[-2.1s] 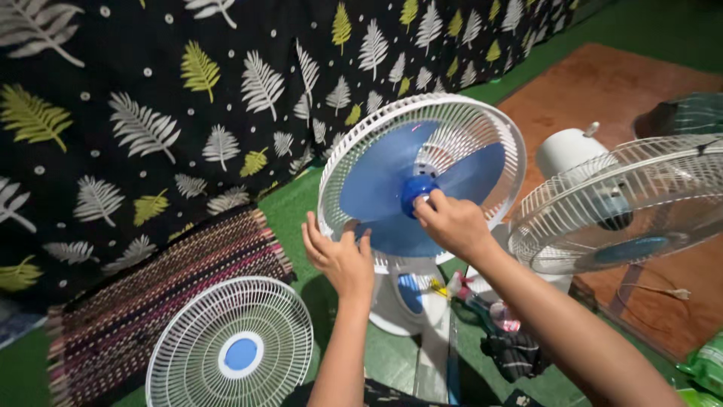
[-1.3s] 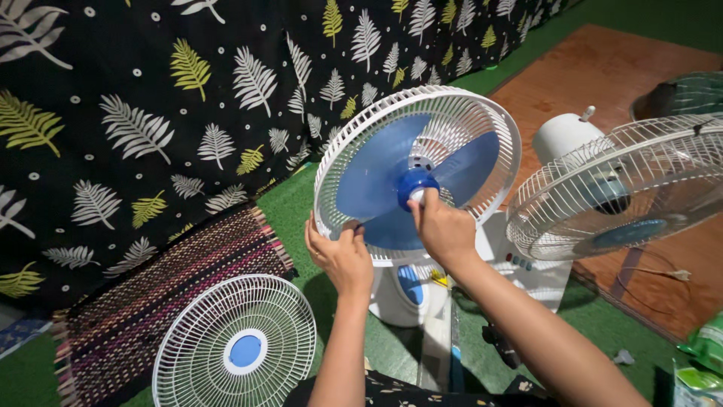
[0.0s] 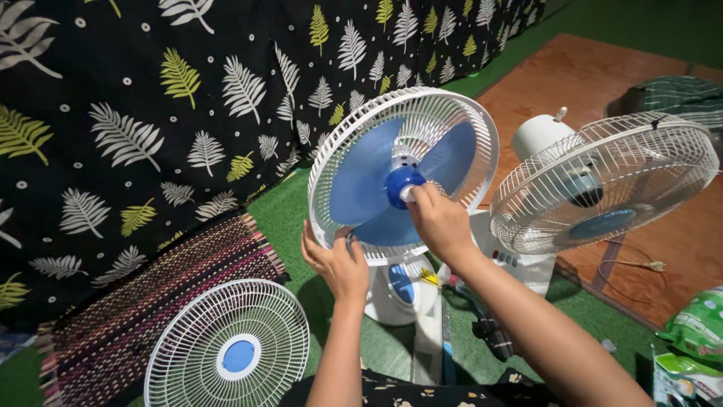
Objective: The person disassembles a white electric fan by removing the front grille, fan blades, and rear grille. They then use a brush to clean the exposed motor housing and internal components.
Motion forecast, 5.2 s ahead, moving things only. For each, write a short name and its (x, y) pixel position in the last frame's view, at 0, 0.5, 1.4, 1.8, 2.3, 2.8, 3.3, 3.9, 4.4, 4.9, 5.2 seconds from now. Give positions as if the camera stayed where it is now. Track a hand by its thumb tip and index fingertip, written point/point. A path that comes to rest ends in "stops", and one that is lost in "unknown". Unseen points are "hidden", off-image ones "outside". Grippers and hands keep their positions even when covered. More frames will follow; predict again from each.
small white blade cap: (408, 193) (409, 193) (408, 196) (407, 195) (407, 196) (406, 195) (408, 198) (414, 200) (425, 273) (431, 318) (464, 335)
left hand: (355, 241)/(348, 229) (353, 240)/(346, 228) (353, 241)/(347, 229) (353, 242)/(347, 230) (353, 241)/(347, 230) (354, 241)/(347, 229) (371, 224)/(329, 203) (351, 218)/(338, 203) (345, 226)/(330, 212) (347, 237)/(331, 222) (347, 236)/(331, 221)
right hand: (410, 204)/(415, 192) (407, 206)/(419, 192) (410, 215)/(422, 196) (411, 218)/(422, 201) (409, 217)/(417, 192) (399, 215)/(409, 196) (402, 206)/(418, 196) (409, 214)/(420, 194) (430, 259)/(435, 251) (427, 335)/(425, 322) (421, 354)/(419, 332)

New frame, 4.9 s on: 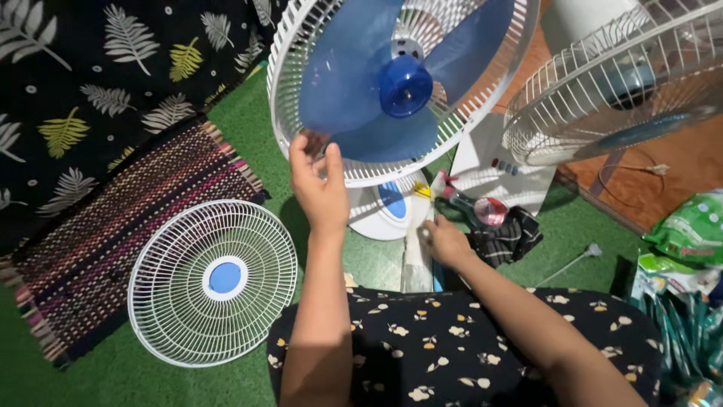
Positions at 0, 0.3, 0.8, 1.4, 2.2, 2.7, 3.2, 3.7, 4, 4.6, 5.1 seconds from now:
blue three-blade fan propeller: (404, 87) (405, 88) (393, 86) (403, 87) (402, 135) (196, 247) (199, 279) (210, 291) stops
white rear fan grille: (406, 59) (406, 59) (406, 59) (406, 59) (406, 59) (406, 59) (406, 59) (406, 59) (406, 59) (381, 71) (382, 66)
small white blade cap: (428, 230) (461, 245) hidden hidden hidden hidden hidden hidden hidden hidden hidden
left hand: (335, 147)/(314, 127) (334, 145)/(313, 127) (328, 127)/(315, 119) (343, 126)/(336, 102) (334, 142)/(334, 138) (140, 247)/(142, 252) (153, 299)/(157, 309) (185, 219)/(141, 246) (291, 143)/(247, 132) (308, 153)/(297, 139) (309, 151)/(305, 141)
right hand: (423, 245)/(421, 233) (416, 264)/(415, 243) (423, 150)/(432, 136) (410, 99)/(400, 102) (409, 152)/(404, 148) (419, 228)/(415, 221) (412, 236)/(407, 232) (419, 223)/(415, 219) (421, 147)/(420, 143) (359, 78)/(397, 60) (367, 91)/(365, 62)

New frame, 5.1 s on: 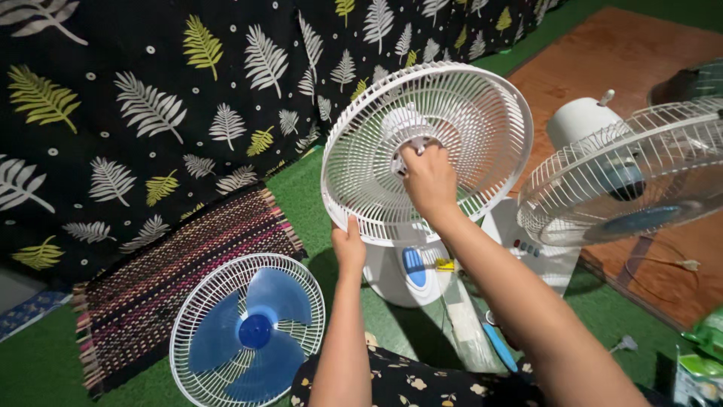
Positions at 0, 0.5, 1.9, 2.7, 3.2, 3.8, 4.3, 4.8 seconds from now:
right hand: (408, 171)/(408, 150) (407, 158)/(431, 147) (411, 170)/(424, 153) (406, 179)/(403, 171) (411, 168)/(421, 152) (409, 173)/(407, 162) (410, 170)/(423, 148) (412, 164)/(431, 147)

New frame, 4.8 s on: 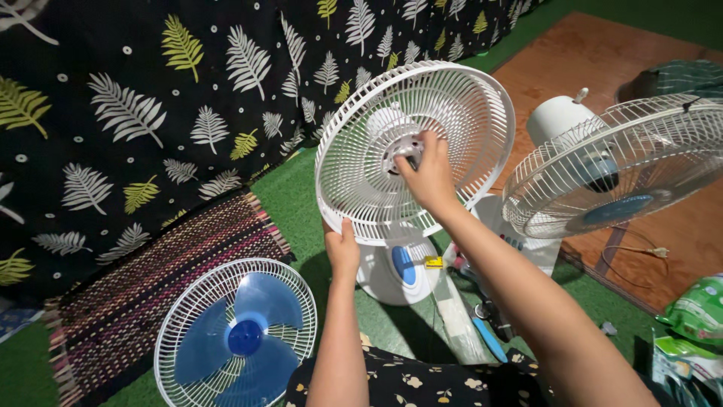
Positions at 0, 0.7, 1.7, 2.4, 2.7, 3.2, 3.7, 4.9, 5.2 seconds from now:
right hand: (398, 161)/(416, 144) (398, 173)/(396, 160) (397, 169)/(408, 151) (394, 174)/(397, 155) (398, 155)/(419, 151) (396, 172)/(393, 158) (398, 165)/(418, 145) (395, 179)/(390, 166) (394, 161)/(423, 145)

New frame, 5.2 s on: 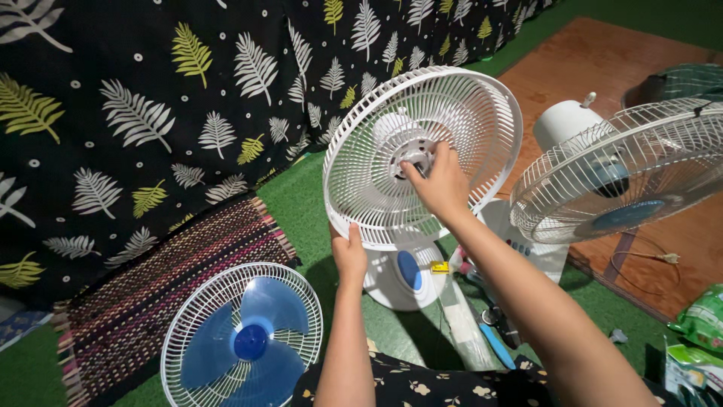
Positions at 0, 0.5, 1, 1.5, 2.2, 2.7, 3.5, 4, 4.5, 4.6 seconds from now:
white rear fan grille: (418, 158) (421, 161) (416, 162) (414, 160) (410, 159) (415, 152) (423, 163) (424, 163) (428, 171) (429, 171)
white plastic locking ring: (418, 164) (422, 169) (464, 241) (464, 289) (472, 299) (478, 307) stops
left hand: (353, 225)/(341, 211) (354, 226)/(341, 212) (362, 227)/(348, 216) (360, 228)/(363, 223) (360, 231)/(361, 226) (368, 226)/(360, 217) (363, 230)/(365, 225) stops
right hand: (403, 167)/(432, 151) (417, 187)/(417, 166) (451, 245)/(467, 225) (452, 295)/(467, 280) (453, 299)/(467, 283) (464, 232)/(460, 229) (466, 214)/(458, 224) (469, 213)/(461, 224) (462, 220)/(451, 232) (462, 223)/(450, 245)

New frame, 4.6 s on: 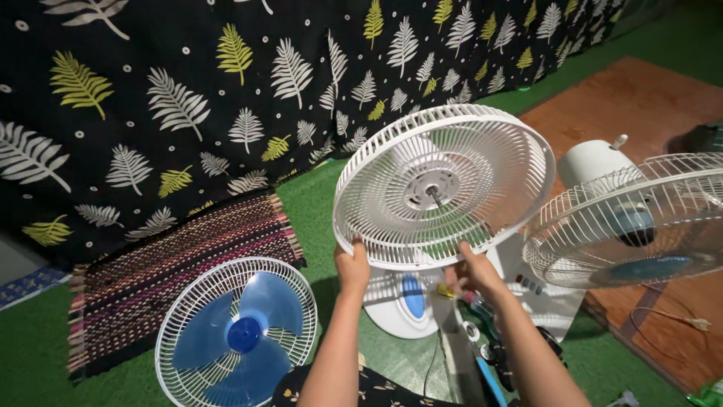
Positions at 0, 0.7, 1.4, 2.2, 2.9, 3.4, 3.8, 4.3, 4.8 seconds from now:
white rear fan grille: (435, 188) (441, 190) (356, 219) (242, 308) (261, 308) (261, 308) (261, 308) hidden hidden
left hand: (357, 237)/(358, 234) (358, 242)/(359, 237) (277, 291)/(279, 281) (226, 376)/(227, 372) (252, 311)/(198, 308) (514, 283)/(490, 229) (571, 264)/(546, 194) unknown
right hand: (462, 244)/(448, 265) (439, 192)/(444, 193) (459, 332)/(455, 318) (486, 333)/(484, 323) (476, 332)/(475, 319) (594, 365)/(596, 355) outside outside outside

